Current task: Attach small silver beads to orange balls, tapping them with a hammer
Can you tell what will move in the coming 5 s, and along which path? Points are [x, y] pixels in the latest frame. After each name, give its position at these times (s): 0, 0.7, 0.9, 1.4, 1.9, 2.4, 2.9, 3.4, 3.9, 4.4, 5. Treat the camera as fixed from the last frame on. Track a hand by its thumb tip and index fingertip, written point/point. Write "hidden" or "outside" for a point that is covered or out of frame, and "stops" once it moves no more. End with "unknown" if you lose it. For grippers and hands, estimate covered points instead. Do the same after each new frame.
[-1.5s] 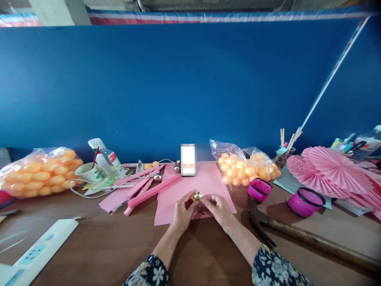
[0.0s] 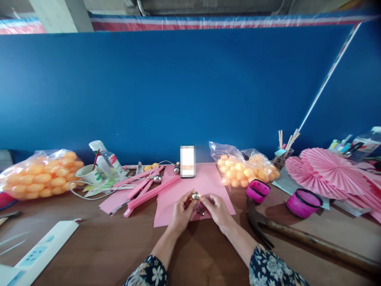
left hand: [197, 201]/[195, 190] [196, 200]/[194, 191] [197, 200]/[195, 193] [194, 198]/[195, 190] [196, 199]/[198, 196] [197, 200]/[197, 198] [194, 197]/[197, 197] [196, 199]/[198, 198] [189, 195]/[187, 186] [189, 194]/[188, 187] [194, 198]/[190, 189]
right hand: [202, 197]/[201, 202] [202, 202]/[201, 204] [201, 203]/[200, 204] [202, 202]/[202, 196] [201, 205]/[200, 193] [198, 208]/[198, 197] [203, 202]/[200, 192] [200, 205]/[197, 194] [204, 206]/[199, 207] [204, 206]/[202, 208] [209, 200]/[206, 201]

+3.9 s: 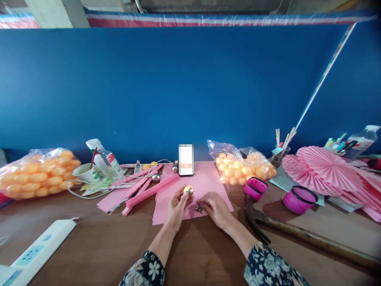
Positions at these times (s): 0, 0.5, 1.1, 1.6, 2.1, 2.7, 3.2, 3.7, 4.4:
orange ball with silver bead: [189, 191] [189, 192] [190, 193] [190, 193] [191, 194] [195, 196] stops
left hand: [187, 193]/[186, 184] [187, 192]/[187, 186] [193, 196]/[188, 187] [195, 196]/[190, 188] [195, 200]/[190, 189] stops
right hand: [202, 204]/[198, 204] [202, 203]/[200, 206] [207, 198]/[204, 198] [207, 196]/[205, 197] [208, 197]/[205, 197] [206, 195]/[205, 196] [203, 198]/[203, 200] [202, 199]/[201, 202] [202, 199]/[201, 202]

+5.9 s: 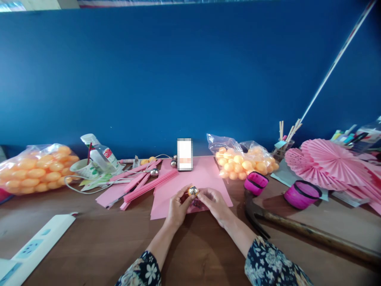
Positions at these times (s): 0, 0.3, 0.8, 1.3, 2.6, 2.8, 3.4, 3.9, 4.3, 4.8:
claw hammer with wooden handle: [298, 227] [298, 227] [298, 227] [298, 227] [298, 227] [298, 227] [298, 227] [290, 234] [252, 233] [221, 225]
right hand: [200, 194]/[199, 197] [200, 194]/[199, 197] [200, 193]/[199, 191] [199, 196]/[196, 190] [199, 194]/[197, 190] [201, 193]/[199, 190] [273, 227]/[262, 210] [281, 230]/[272, 219] [244, 240]/[234, 233] [209, 224]/[208, 224]

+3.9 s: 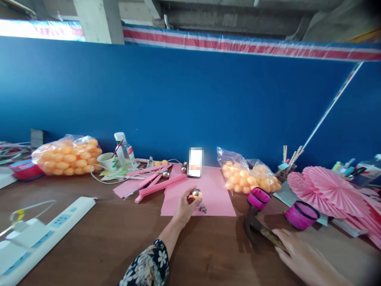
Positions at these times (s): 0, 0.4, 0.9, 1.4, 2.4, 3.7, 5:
claw hammer with wooden handle: [289, 251] [253, 238] [226, 227] [225, 223] [227, 222] [227, 220] [229, 224]
right hand: [281, 244]/[272, 232] [249, 236]/[239, 235] [219, 221]/[216, 223] [217, 217]/[215, 219] [220, 216]/[217, 219] [219, 212]/[216, 217] [219, 212]/[216, 215]

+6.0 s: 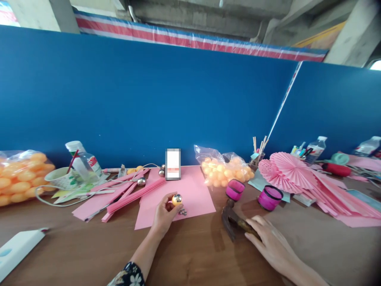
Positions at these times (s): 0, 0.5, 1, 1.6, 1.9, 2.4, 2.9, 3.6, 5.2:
orange ball with silver bead: [177, 199] [177, 200] [176, 200] [172, 199] [171, 198] [174, 197] [175, 197] [179, 203] [180, 231]
claw hammer with wooden handle: [265, 239] [266, 234] [271, 228] stops
left hand: [182, 204]/[177, 194] [181, 204]/[176, 193] [181, 203]/[176, 194] [177, 203]/[172, 190] [178, 202]/[172, 189] [172, 196]/[171, 189] [180, 200]/[174, 189] [182, 203]/[179, 195] [155, 186]/[156, 178]
right hand: [249, 231]/[245, 225] [253, 228]/[246, 218] [253, 222]/[248, 209] [191, 206]/[184, 200] [187, 212]/[186, 212] [190, 208]/[188, 211] [190, 206]/[188, 207] [190, 210]/[189, 209] [191, 223]/[185, 214]

